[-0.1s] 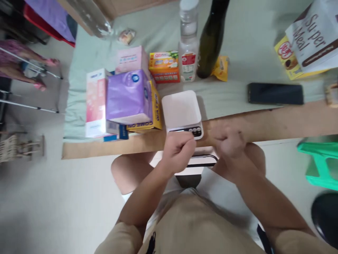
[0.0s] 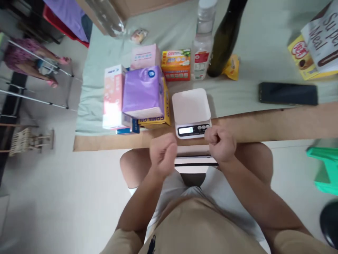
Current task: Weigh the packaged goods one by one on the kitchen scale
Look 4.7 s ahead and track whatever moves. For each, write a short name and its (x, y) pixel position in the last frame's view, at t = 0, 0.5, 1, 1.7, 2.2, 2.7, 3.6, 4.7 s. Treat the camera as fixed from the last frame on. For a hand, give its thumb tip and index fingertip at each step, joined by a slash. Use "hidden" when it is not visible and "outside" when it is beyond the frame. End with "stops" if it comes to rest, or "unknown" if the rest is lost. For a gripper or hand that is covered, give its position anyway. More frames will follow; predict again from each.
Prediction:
purple tissue pack: (143, 92) (143, 93) (145, 90) (164, 96) (192, 97) stops
left hand: (176, 140)/(170, 154) (131, 95)/(130, 95) (148, 99)/(143, 95) (161, 139)/(153, 107) (185, 124)/(185, 103) (174, 143)/(166, 152) (175, 135)/(171, 145) (175, 135)/(172, 144)
right hand: (218, 126)/(217, 141) (155, 111)/(157, 93) unknown

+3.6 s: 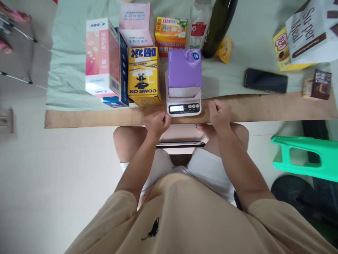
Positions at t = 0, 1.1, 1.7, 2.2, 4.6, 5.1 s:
left hand: (165, 114)/(160, 123) (164, 113)/(161, 123) (164, 113)/(160, 124) (164, 112)/(161, 122) (187, 105)/(194, 115) (182, 102)/(191, 115)

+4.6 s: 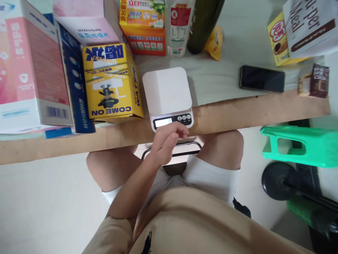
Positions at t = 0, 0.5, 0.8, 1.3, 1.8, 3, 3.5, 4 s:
yellow COME ON box: (110, 82) (110, 82) (110, 82) (111, 83) (112, 83) (107, 83) (169, 81) (166, 79)
left hand: (176, 134)/(187, 138) (169, 131)/(183, 139) (130, 155)/(160, 148) (117, 148)/(95, 126) (118, 145)/(88, 119) (105, 147)/(84, 113) unknown

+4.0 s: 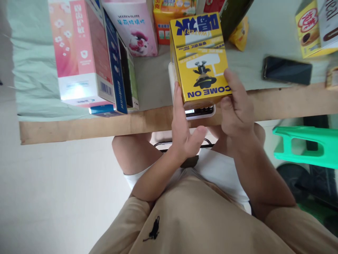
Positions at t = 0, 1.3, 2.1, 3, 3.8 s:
yellow COME ON box: (201, 59) (203, 63) (203, 63) (203, 63) (305, 83)
left hand: (204, 128)/(185, 85) (168, 98)/(162, 112) (170, 97)/(165, 113) (169, 91)/(164, 108) (287, 151)/(307, 91)
right hand: (222, 101)/(220, 73) (224, 97)/(231, 113) (219, 100)/(228, 115) (226, 99)/(230, 112) (317, 126)/(307, 110)

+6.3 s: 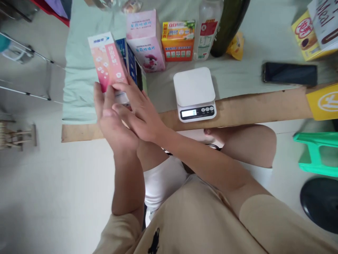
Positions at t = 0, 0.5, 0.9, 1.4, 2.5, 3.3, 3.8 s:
pink toothpaste box: (109, 67) (195, 85) (199, 76) (199, 81) (199, 81) (203, 80) outside
left hand: (101, 107)/(110, 80) (205, 146)/(200, 107) (213, 103)/(206, 90) (159, 105)/(151, 118) (168, 112)/(159, 122) (207, 110)/(205, 89) (244, 125)/(250, 108)

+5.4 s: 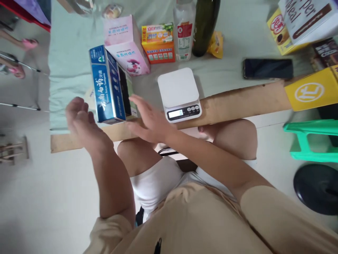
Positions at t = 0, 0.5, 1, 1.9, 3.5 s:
blue toothpaste box: (106, 85) (101, 88) (142, 90) (179, 85) (180, 83)
left hand: (83, 111)/(82, 101) (91, 124)/(102, 102) (157, 153)/(148, 113) (154, 112)/(154, 122) (171, 127)/(183, 99)
right hand: (127, 124)/(127, 99) (103, 130)/(106, 98) (159, 149)/(163, 106) (219, 103)/(216, 110) (180, 117)/(187, 92)

